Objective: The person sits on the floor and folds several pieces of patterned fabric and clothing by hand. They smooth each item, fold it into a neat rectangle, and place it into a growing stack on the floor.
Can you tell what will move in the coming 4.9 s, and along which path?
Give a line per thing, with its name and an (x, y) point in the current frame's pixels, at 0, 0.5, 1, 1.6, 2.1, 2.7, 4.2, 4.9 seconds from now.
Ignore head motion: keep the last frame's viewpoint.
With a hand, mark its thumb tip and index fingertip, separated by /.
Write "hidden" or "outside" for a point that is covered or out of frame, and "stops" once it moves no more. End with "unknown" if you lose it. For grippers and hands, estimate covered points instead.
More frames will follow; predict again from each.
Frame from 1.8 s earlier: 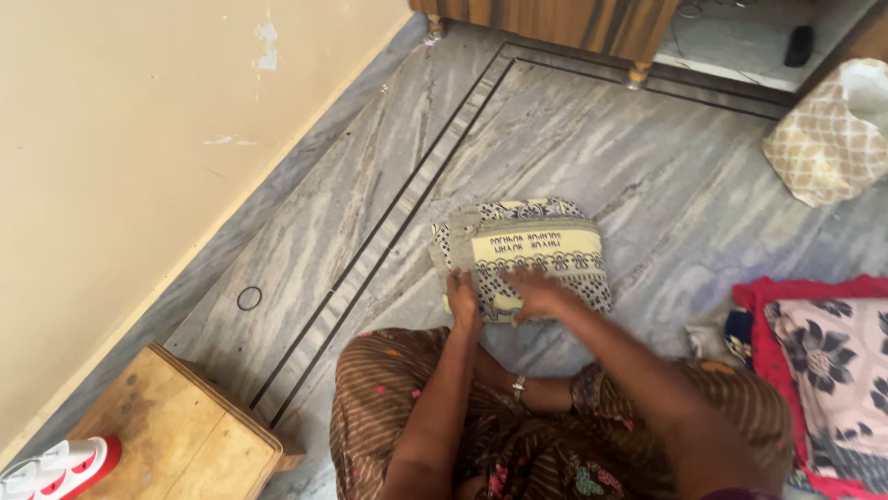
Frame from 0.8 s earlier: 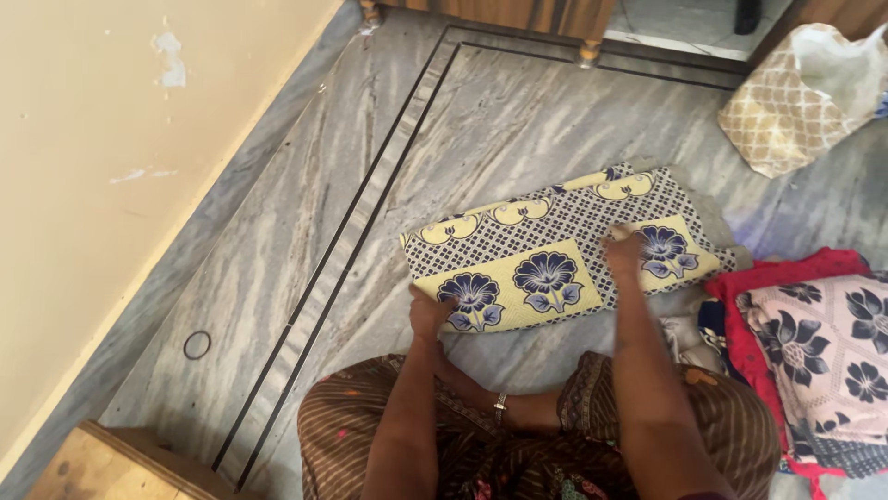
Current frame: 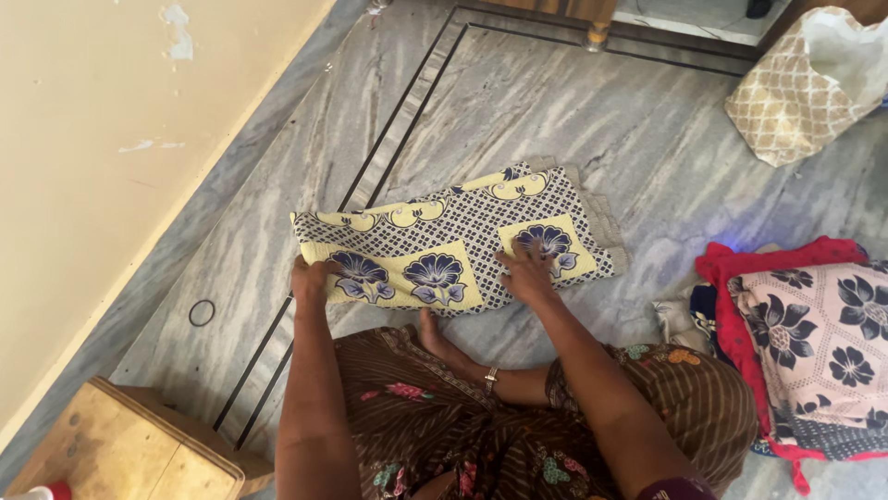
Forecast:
yellow and navy patterned blanket: (455, 242) (458, 246) (507, 233) (534, 227) (537, 232) (509, 246) stops
left hand: (334, 266)/(322, 254) (352, 274)/(311, 278) (421, 259)/(402, 233) (437, 270)/(426, 245) (420, 270)/(400, 237) (451, 269)/(437, 237) (441, 275)/(425, 253) (397, 242)/(371, 227)
right hand: (502, 280)/(498, 255) (565, 252)/(617, 232) (640, 251)/(663, 237) (541, 230)/(550, 209) (491, 266)/(490, 266) (608, 225)/(634, 212) (588, 244)/(613, 229) (573, 248)/(594, 230)

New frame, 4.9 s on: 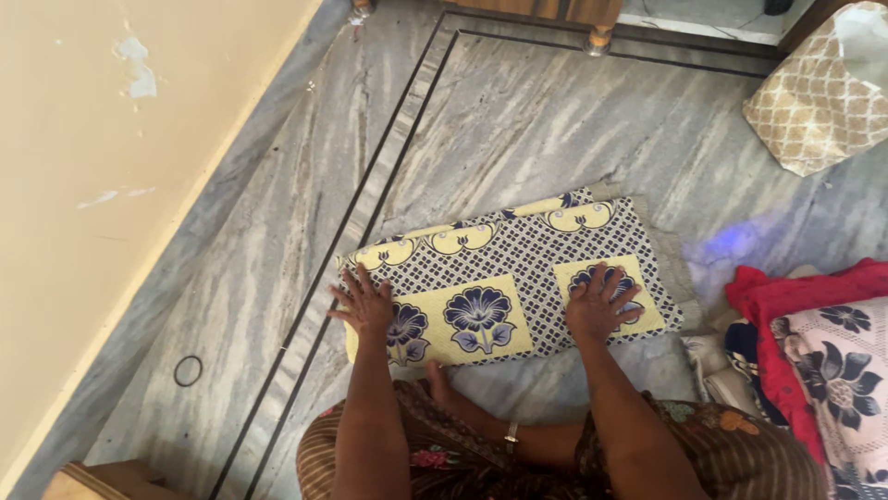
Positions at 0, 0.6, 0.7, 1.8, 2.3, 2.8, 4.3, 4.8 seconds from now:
yellow and navy patterned blanket: (508, 281) (502, 286) (501, 285) (498, 281) (495, 283) (508, 264) (257, 370) (228, 390)
pink floral blanket: (839, 392) (839, 392) (839, 392) (839, 392) (839, 392) (839, 392) (839, 392) outside
left hand: (388, 282)/(359, 265) (468, 263)/(463, 246) (420, 268)/(408, 245) (368, 328)/(330, 353) (360, 326)/(356, 335) (487, 238)/(456, 218) (230, 412)/(223, 397) (220, 449)/(155, 475)
right hand: (581, 285)/(603, 264) (579, 288)/(601, 268) (579, 288)/(600, 267) (535, 305)/(541, 286) (591, 277)/(631, 265) (518, 275)/(484, 275) (760, 345)/(795, 300) outside

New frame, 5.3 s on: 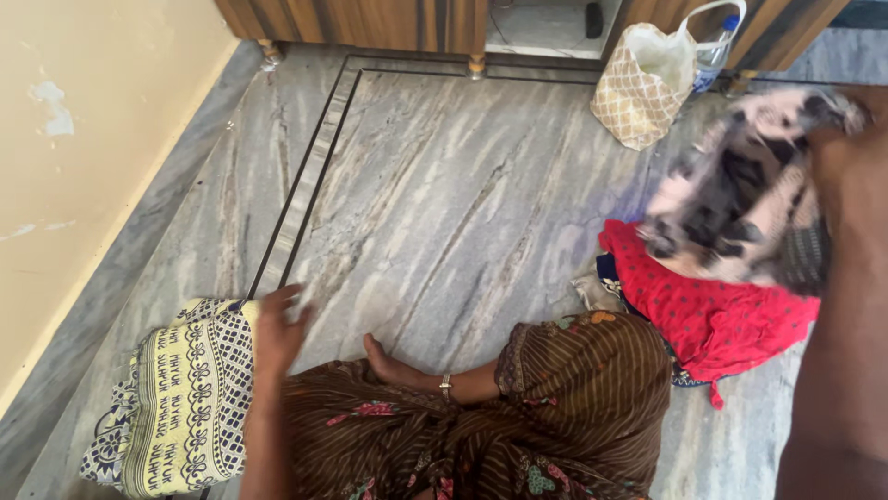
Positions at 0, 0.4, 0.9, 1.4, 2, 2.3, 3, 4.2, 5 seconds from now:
pink floral blanket: (749, 194) (515, 146) (453, 216) (449, 249) (452, 252) (462, 247) (452, 244) (448, 266) (440, 262)
left hand: (313, 308)/(303, 288) (481, 296)/(419, 218) (404, 283)/(400, 270) (399, 297)/(376, 282) (368, 282)/(354, 267) (377, 260)/(365, 241) (397, 262)/(380, 235) (373, 318)/(364, 304) (397, 296)/(379, 276)
right hand: (819, 148)/(837, 110) (589, 100)/(594, 62) (480, 143)/(467, 115) (489, 230)/(492, 214) (499, 276)/(506, 241) (500, 281)/(505, 241) (497, 287)/(513, 253) (460, 278)/(477, 252) (408, 283)/(401, 264)

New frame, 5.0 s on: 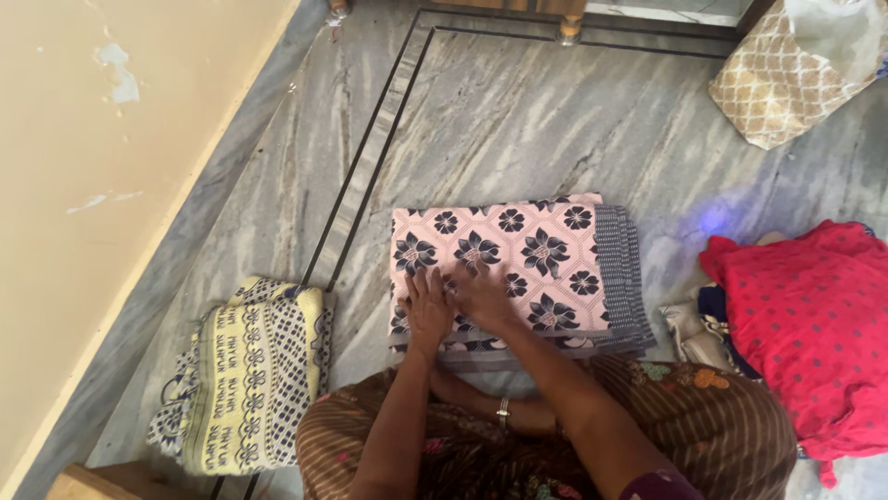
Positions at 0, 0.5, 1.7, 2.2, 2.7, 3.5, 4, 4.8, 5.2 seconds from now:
pink floral blanket: (513, 281) (510, 279) (516, 278) (515, 275) (511, 280) (513, 271) (496, 257) (498, 261) (502, 253)
left hand: (452, 297)/(434, 272) (479, 274)/(460, 257) (481, 245)/(468, 234) (438, 266)/(428, 243) (438, 281)/(425, 258) (532, 315)/(528, 283) (428, 267)/(411, 246) (523, 292)/(526, 274) (448, 251)/(419, 234)
right hand: (466, 285)/(459, 262) (553, 239)/(569, 216) (545, 242)/(554, 221) (468, 261)/(465, 249) (487, 289)/(493, 264) (567, 269)/(587, 248) (499, 260)/(503, 237) (556, 254)/(563, 228) (555, 252)/(563, 227)

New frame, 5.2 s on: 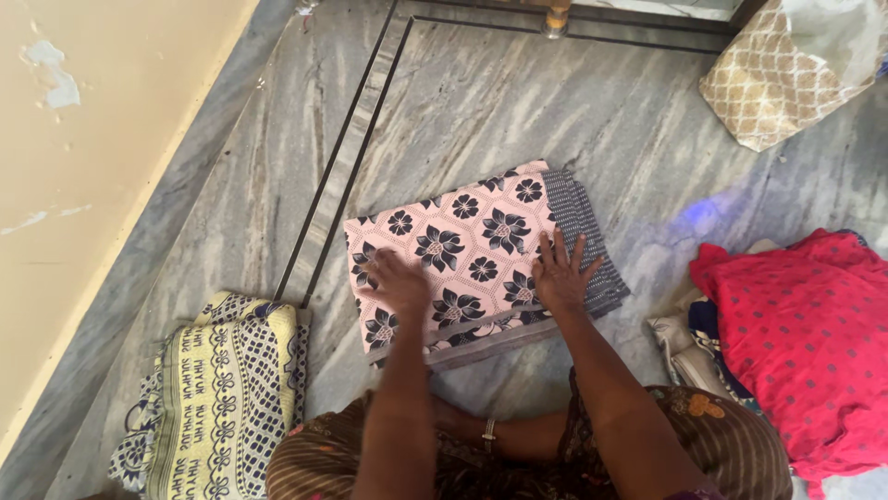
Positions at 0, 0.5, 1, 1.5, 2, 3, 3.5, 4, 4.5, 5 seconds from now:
pink floral blanket: (480, 264) (477, 268) (469, 271) (458, 273) (461, 276) (463, 273) (456, 279) (519, 258) (510, 253) (440, 274)
left hand: (424, 262)/(393, 245) (425, 269)/(410, 247) (453, 302)/(437, 295) (384, 296)/(356, 281) (430, 297)/(414, 271) (387, 293)/(352, 279) (366, 304)/(346, 308) (533, 213)/(508, 189) (493, 298)/(456, 285) (404, 310)/(405, 308)
right hand: (535, 262)/(544, 235) (500, 272)/(511, 245) (530, 258)/(540, 232) (427, 330)/(417, 302) (475, 293)/(473, 273) (481, 248)/(479, 230) (502, 285)/(491, 260) (632, 229)/(610, 223) (554, 273)/(582, 256) (493, 300)/(499, 294)

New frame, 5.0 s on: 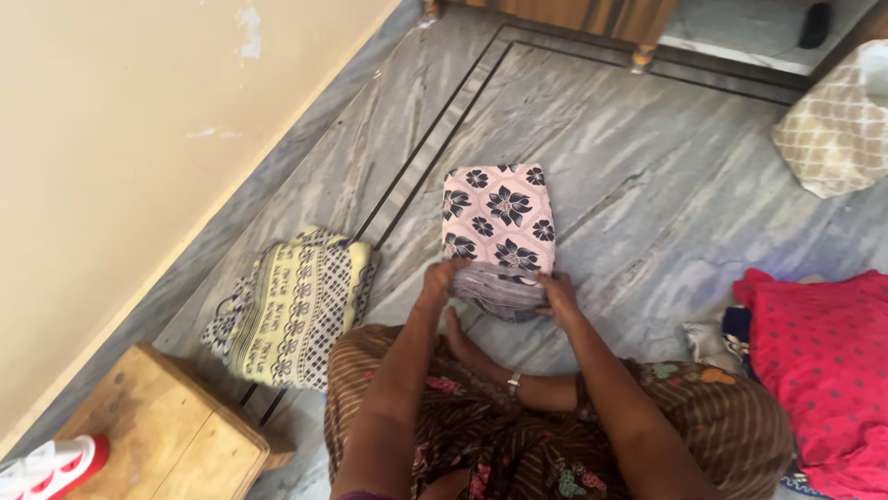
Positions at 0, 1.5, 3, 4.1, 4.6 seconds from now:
pink floral blanket: (498, 233) (425, 240) stops
red dotted garment: (826, 375) (861, 385) (728, 203) (555, 310) (559, 306)
left hand: (461, 259)/(460, 262) (410, 286)/(403, 273) (516, 320)/(487, 226) (527, 327)/(526, 273) (517, 312)/(517, 275)
right hand: (535, 271)/(540, 273) (758, 389)/(806, 343) outside (578, 259)/(583, 249) (607, 269)/(625, 269)

